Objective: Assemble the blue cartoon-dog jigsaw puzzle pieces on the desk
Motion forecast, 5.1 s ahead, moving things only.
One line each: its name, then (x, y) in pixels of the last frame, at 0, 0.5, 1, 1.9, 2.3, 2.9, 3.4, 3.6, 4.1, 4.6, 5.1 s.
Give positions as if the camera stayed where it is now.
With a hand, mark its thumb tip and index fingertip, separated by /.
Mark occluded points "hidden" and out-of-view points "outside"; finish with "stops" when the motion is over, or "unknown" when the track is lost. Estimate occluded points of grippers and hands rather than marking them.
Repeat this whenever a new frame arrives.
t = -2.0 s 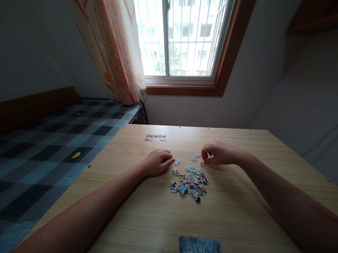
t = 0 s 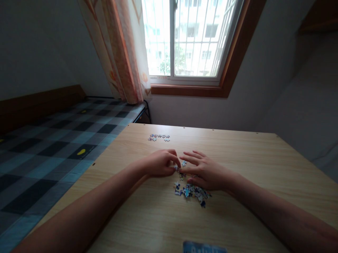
pale blue puzzle piece: (176, 167) (176, 167) (175, 165) (161, 145) (160, 144) (159, 140) stops
left hand: (173, 170)/(180, 169) (174, 170)/(177, 166) (174, 166)/(178, 165) (157, 153)/(160, 151) (159, 151)/(160, 146) (160, 146)/(159, 143) (158, 146)/(158, 142) (158, 146)/(158, 141) (158, 145)/(158, 142) (168, 147)/(166, 142) (168, 145)/(168, 141)
right hand: (188, 182)/(178, 173) (187, 183)/(177, 171) (190, 172)/(184, 167) (204, 148)/(201, 151) (203, 149)/(200, 152) stops

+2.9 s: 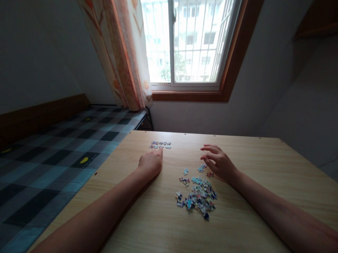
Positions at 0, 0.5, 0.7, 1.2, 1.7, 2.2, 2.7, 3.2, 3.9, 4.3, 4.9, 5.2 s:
navy and lilac puzzle piece: (180, 204) (180, 204) (180, 204) (180, 204) (180, 204) (180, 204) (180, 204) (180, 204) (170, 202) (162, 170) (164, 160) (163, 155)
left hand: (162, 154)/(161, 150) (160, 154)/(160, 150) (160, 153)/(160, 148) (160, 153)/(160, 149) (170, 154)/(168, 149) (170, 153)/(169, 148) (180, 179)/(168, 178) (178, 194)/(168, 187) (167, 202)/(164, 191) (158, 163)/(160, 166) (162, 159)/(164, 163) (156, 162)/(159, 163)

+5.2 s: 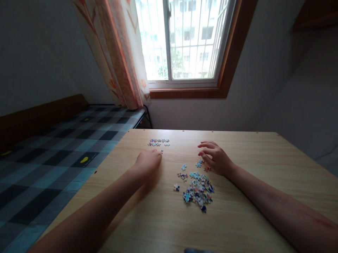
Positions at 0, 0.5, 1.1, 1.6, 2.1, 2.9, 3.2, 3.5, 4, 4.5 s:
light blue puzzle piece: (184, 167) (184, 167) (184, 167) (184, 167) (184, 167) (184, 167) (184, 167) (184, 167) (176, 163) (167, 157)
left hand: (154, 159)/(158, 160) (157, 157)/(160, 154) (157, 154)/(161, 148) (158, 153)/(161, 147) (158, 153)/(162, 146) (169, 162)/(170, 166) (170, 165)/(182, 165) (173, 164)/(183, 164) (176, 163)/(175, 164) (168, 159)/(165, 160)

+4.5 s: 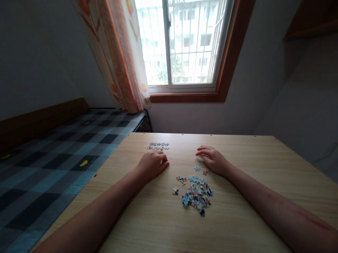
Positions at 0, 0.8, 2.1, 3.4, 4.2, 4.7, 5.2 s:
light blue puzzle piece: (166, 161) hidden (148, 153) stops
pink and cream puzzle piece: (183, 181) (183, 181) (183, 181) (183, 181) (183, 181) (177, 178) (176, 178)
purple and orange puzzle piece: (179, 179) (179, 179) (179, 179) (179, 179) (180, 177) (173, 175) (173, 176)
left hand: (167, 162)/(165, 164) (159, 158)/(160, 161) (144, 157)/(147, 155) (146, 156)/(149, 152) (171, 181)/(182, 179) (169, 173)/(176, 174) (173, 176)/(174, 177)
right hand: (203, 157)/(196, 156) (207, 151)/(201, 153) (207, 155)/(201, 156) (206, 150)/(201, 151) (194, 177)/(194, 173) (196, 174)/(193, 172) (187, 188)/(178, 177)

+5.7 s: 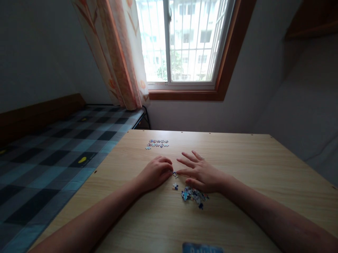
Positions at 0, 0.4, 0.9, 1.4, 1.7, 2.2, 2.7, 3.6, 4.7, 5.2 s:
turquoise puzzle piece: hidden hidden hidden (190, 173) (182, 171) (163, 163) (153, 151) (153, 149) stops
sky blue puzzle piece: hidden hidden hidden hidden hidden (193, 173) (182, 171) stops
pink and cream puzzle piece: (176, 174) (176, 176) (182, 167) (184, 164) stops
purple and orange puzzle piece: (173, 173) (172, 174) (173, 175) (182, 180) stops
left hand: (172, 172)/(173, 174) (170, 175)/(172, 175) (170, 175)/(171, 174) (174, 178)/(182, 176) (175, 180)/(183, 172) (163, 163)/(161, 167) (151, 156)/(153, 151) (157, 158)/(153, 152) stops
right hand: (184, 183)/(176, 174) (184, 183)/(175, 175) (188, 173)/(181, 167) (193, 169)/(189, 173) (189, 172)/(181, 169) (195, 167)/(192, 173) (191, 171)/(182, 165) (193, 165)/(186, 165) stops

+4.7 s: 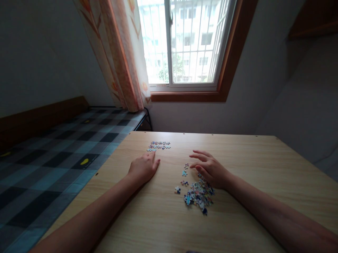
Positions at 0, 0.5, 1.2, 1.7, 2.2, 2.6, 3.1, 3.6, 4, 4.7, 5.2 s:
sky blue puzzle piece: (184, 174) (184, 174) (179, 176) (168, 167) (157, 160) (158, 158) (158, 151) stops
left hand: (158, 159)/(154, 154) (158, 159)/(155, 153) (174, 178)/(179, 174) (167, 169)/(164, 171) (154, 160)/(158, 160) (161, 166)/(158, 163) (159, 159)/(158, 152) (159, 159)/(158, 152) (160, 158)/(158, 152) (175, 188)/(167, 187) (177, 188)/(180, 186)
right hand: (196, 167)/(190, 169) (196, 168)/(190, 169) (191, 179)/(182, 176) (200, 160)/(193, 161) (200, 159)/(193, 161) (199, 160)/(193, 163) (198, 161)/(193, 164) (198, 161)/(193, 164) (199, 160)/(194, 164) (200, 165)/(196, 171) (193, 182)/(186, 184)

